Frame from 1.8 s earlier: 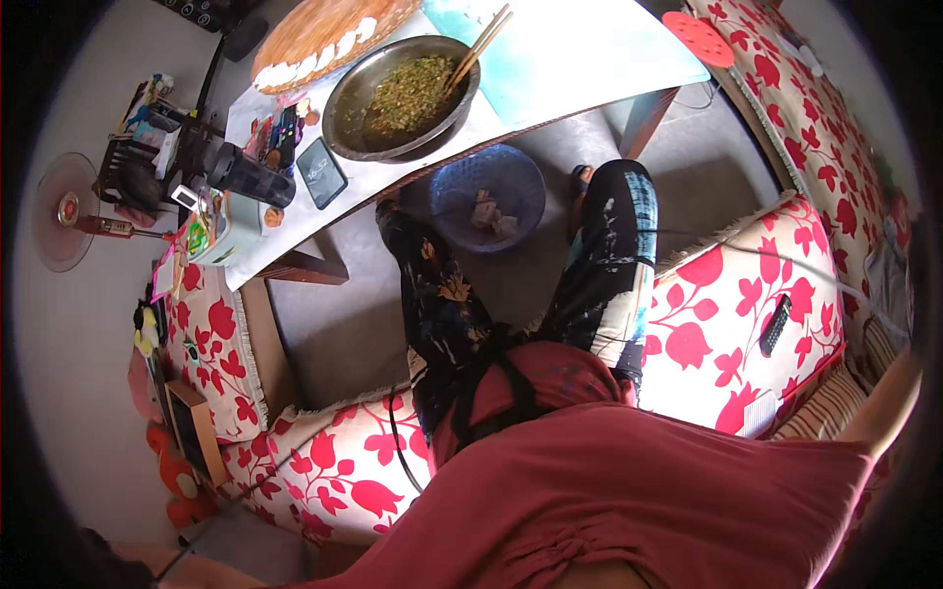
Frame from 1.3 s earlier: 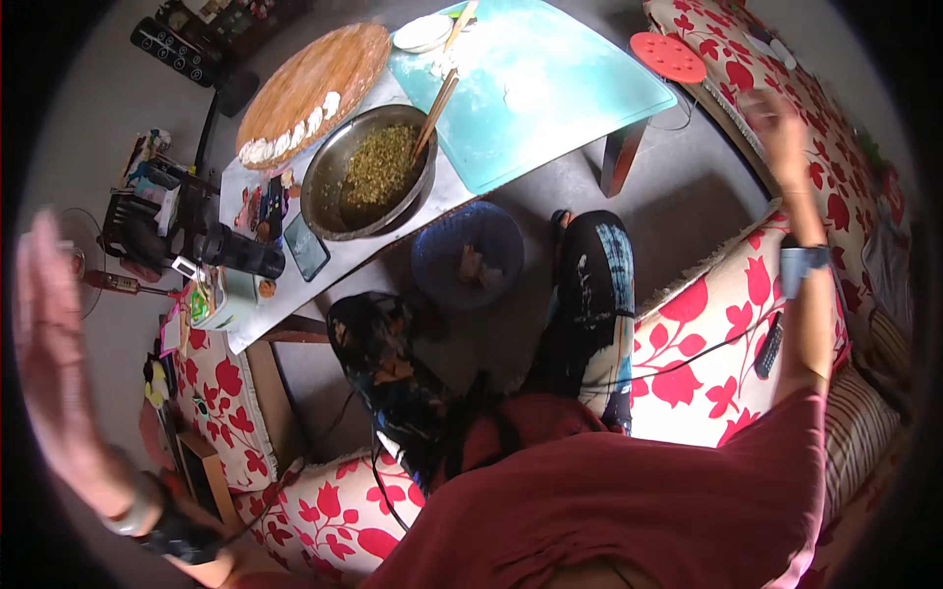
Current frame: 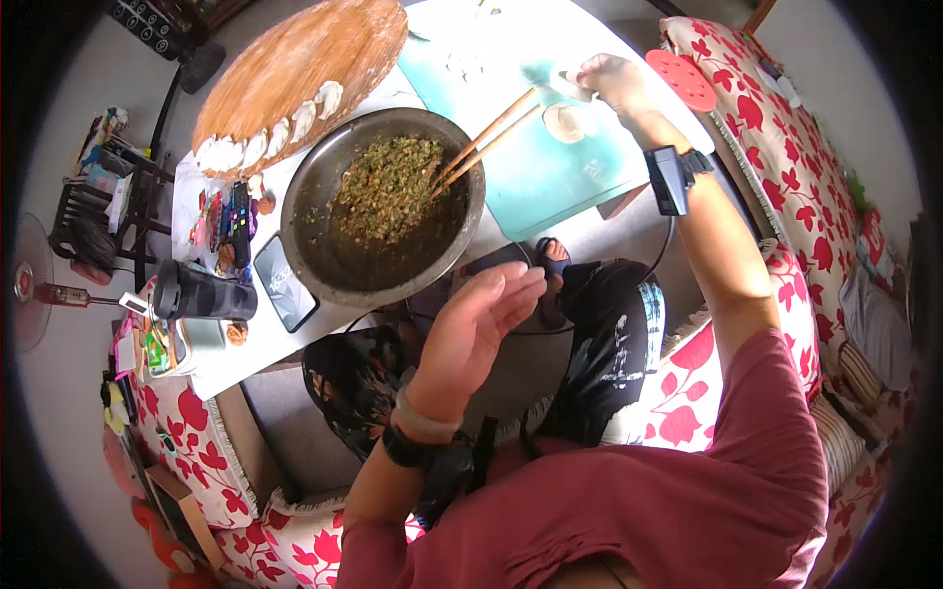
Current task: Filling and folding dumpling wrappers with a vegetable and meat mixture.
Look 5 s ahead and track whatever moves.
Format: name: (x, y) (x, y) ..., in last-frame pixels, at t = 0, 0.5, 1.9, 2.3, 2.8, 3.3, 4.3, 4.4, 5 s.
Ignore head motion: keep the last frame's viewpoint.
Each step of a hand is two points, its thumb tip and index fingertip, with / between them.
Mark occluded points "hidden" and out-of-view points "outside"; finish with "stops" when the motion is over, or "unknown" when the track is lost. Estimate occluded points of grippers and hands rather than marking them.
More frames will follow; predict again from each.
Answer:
round white dumpling wrapper: (572, 84) (499, 241) (325, 188) (328, 192) (333, 191) (370, 192) (358, 197) (361, 196) (368, 193)
pair of wooden chopsticks: (488, 138) (488, 138) (485, 139) (487, 142) (484, 137) (460, 141) (435, 157) (437, 157) (466, 138)
left hand: (492, 278)/(521, 269) (448, 226)/(521, 205) (300, 189)/(315, 165) (300, 190)/(315, 167) (312, 186)/(329, 167) (321, 171)/(375, 152) (360, 206)/(352, 160) (358, 199)/(357, 159) (358, 195)/(358, 161)
right hand: (574, 78)/(579, 77) (521, 190)/(509, 183) (506, 104)/(499, 113) (507, 110)/(501, 117) (528, 102)/(516, 106) (526, 99)/(516, 98) (521, 99)/(511, 105) (519, 100)/(510, 105) (547, 92)/(542, 92)

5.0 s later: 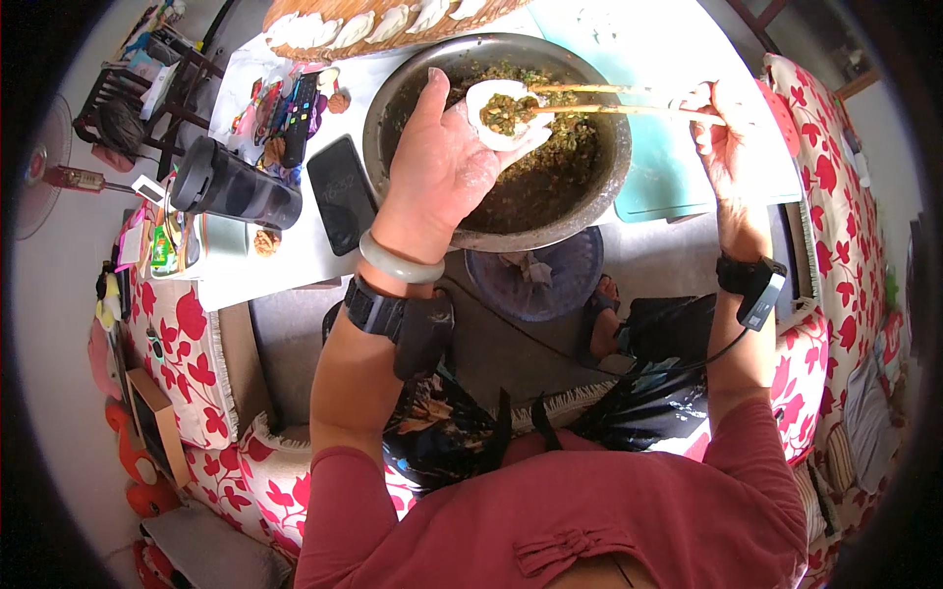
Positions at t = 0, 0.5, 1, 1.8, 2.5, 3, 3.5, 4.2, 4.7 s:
round white dumpling wrapper: (504, 115) (507, 114) (506, 115) (498, 113) (497, 113) (495, 117) (509, 123) (516, 128) (568, 162)
pair of wooden chopsticks: (625, 100) (617, 102) (615, 106) (612, 100) (610, 94) (612, 96) (595, 117) (639, 193) (639, 193)
left hand: (489, 114)/(487, 78) (488, 108)/(499, 78) (471, 91)/(508, 79) (434, 73)/(513, 75) (434, 77)/(511, 77) (437, 77)/(503, 75) (456, 74)/(519, 75) (459, 81)/(529, 83) (566, 172)/(594, 150)
right hand: (719, 93)/(712, 90) (717, 95)/(705, 96) (719, 91)/(706, 94) (731, 98)/(716, 91) (731, 99)/(713, 84) (730, 89)/(715, 86) (705, 89)/(686, 88) (620, 154)/(632, 156) (599, 168)/(601, 151)

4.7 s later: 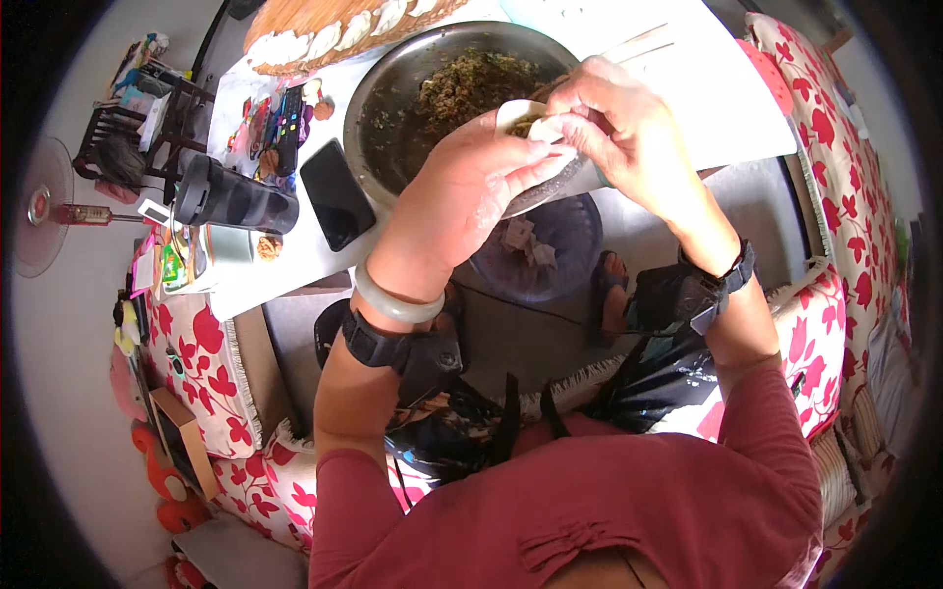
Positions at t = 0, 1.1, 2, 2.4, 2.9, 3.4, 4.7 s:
round white dumpling wrapper: (529, 125) (558, 258) (556, 265) (557, 269) stops
left hand: (523, 133)/(553, 110) (564, 286)/(571, 232) (564, 291)/(570, 240) (568, 286)/(570, 238) (567, 281)/(571, 233) (571, 283)/(573, 233) (568, 274)/(562, 243)
right hand: (562, 128)/(561, 111) (608, 255)/(596, 237) (594, 263)/(592, 249) (592, 269)/(587, 251) (593, 266)/(588, 245) (599, 270)/(593, 252) (587, 280)/(584, 263)

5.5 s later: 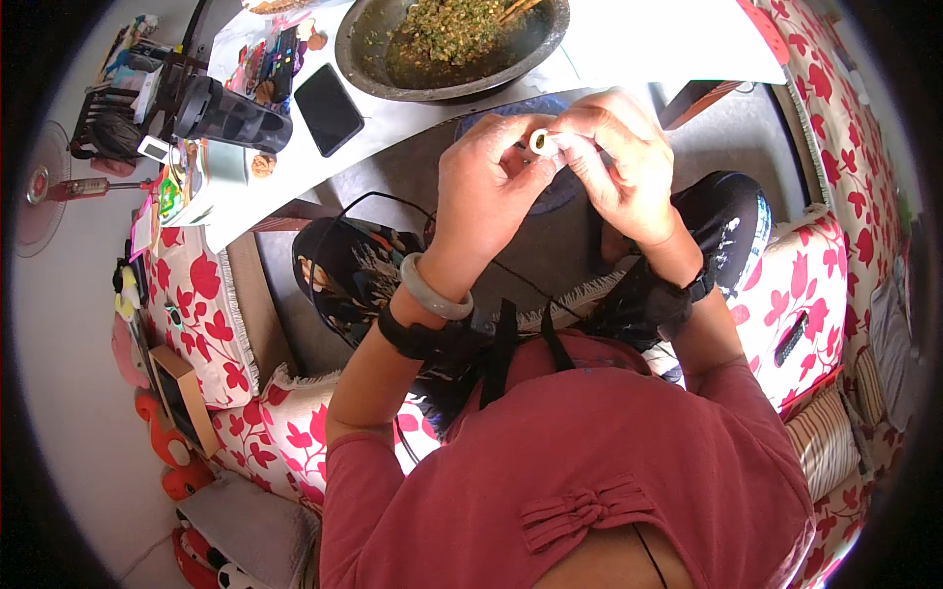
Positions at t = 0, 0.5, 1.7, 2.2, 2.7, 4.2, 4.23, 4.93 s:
round white dumpling wrapper: (544, 144) (541, 147) (522, 131) (525, 137) (528, 152) (534, 165) (534, 165) (533, 175)
left hand: (548, 155)/(544, 125) (544, 153)/(540, 125) (526, 133)/(533, 115) (529, 153)/(529, 130) (534, 157)/(535, 135) (525, 162)/(535, 138) (524, 161)/(533, 139) (525, 164)/(543, 153)
right hand: (563, 139)/(559, 127) (557, 150)/(549, 137) (562, 142)/(565, 82) (549, 157)/(542, 127) (567, 177)/(574, 174) (563, 181)/(570, 176) stops

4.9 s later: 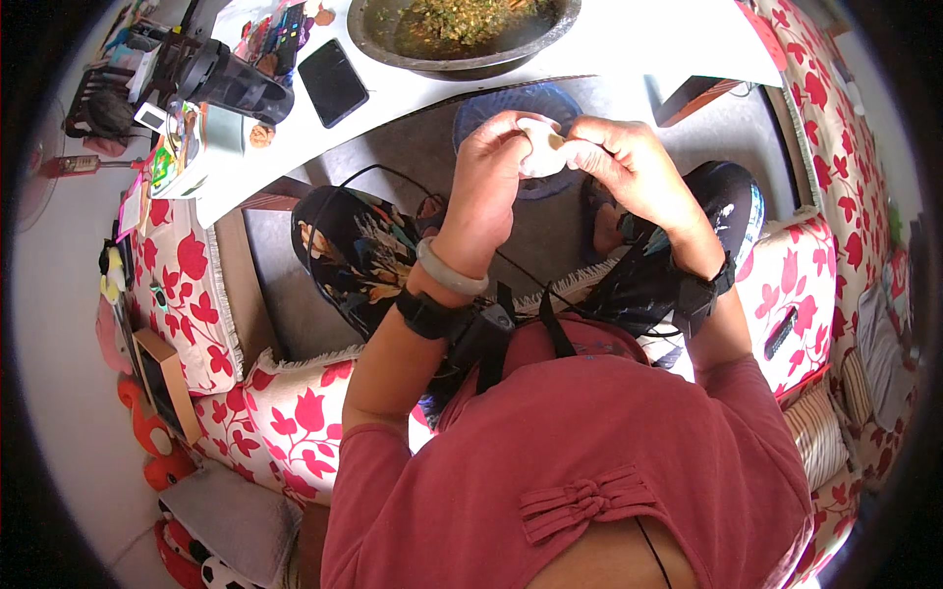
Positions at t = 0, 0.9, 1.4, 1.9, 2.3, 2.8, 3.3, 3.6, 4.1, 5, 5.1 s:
round white dumpling wrapper: (541, 149) (552, 169) (558, 180) (561, 181) (561, 173) (555, 169) (558, 165) (552, 152) (545, 138) stops
left hand: (533, 139)/(551, 129) (539, 152)/(559, 142) (548, 165)/(561, 145) (547, 167)/(560, 145) (546, 166)/(563, 140) (549, 164)/(561, 138) (558, 158)/(565, 138) (553, 147)/(557, 125) (542, 137)/(545, 114) stops
right hand: (568, 154)/(577, 155) (572, 156)/(584, 159) (573, 157)/(583, 163) (568, 158)/(573, 173) (577, 149)/(584, 167) (576, 160)/(588, 175) (577, 162)/(586, 170) (571, 170)/(582, 174) (577, 173)/(576, 160) (580, 158)/(581, 148) (579, 158)/(580, 148)

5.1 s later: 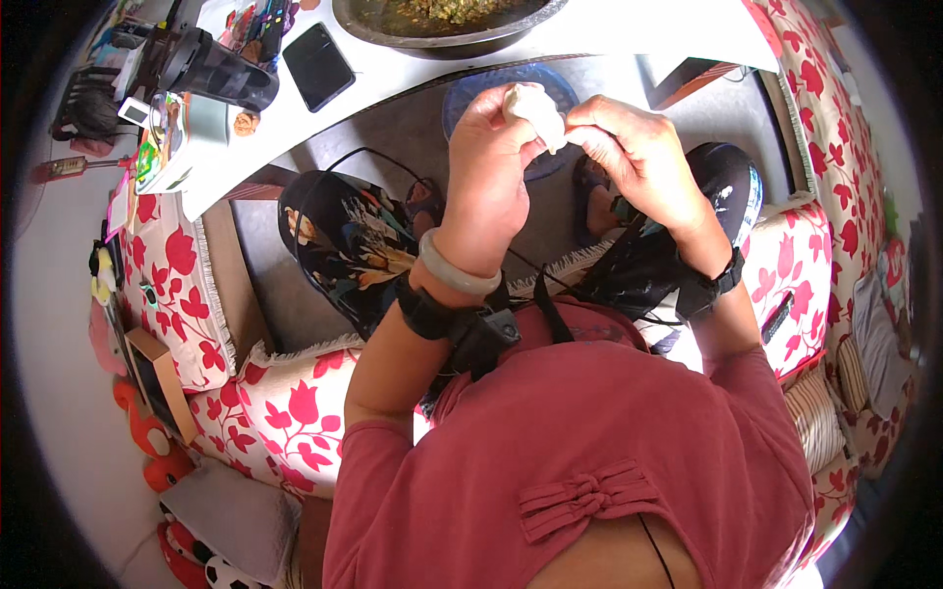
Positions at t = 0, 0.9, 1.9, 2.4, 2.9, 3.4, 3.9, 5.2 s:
round white dumpling wrapper: (536, 115) (549, 125) (552, 134) (551, 134) (553, 133) (548, 132) (554, 135) (565, 147)
left hand: (535, 115)/(534, 90) (550, 119)/(547, 93) (554, 130)/(562, 106) (547, 127)/(555, 105) (546, 127)/(559, 111) (541, 126)/(555, 109) (543, 129)/(560, 116) (553, 136)/(567, 115)
right hand: (576, 136)/(577, 126) (587, 130)/(587, 118) (583, 131)/(580, 117) (586, 134)/(591, 126) (582, 135)/(583, 116) (591, 121)/(587, 114) (582, 135)/(576, 121) (591, 114)/(582, 118)

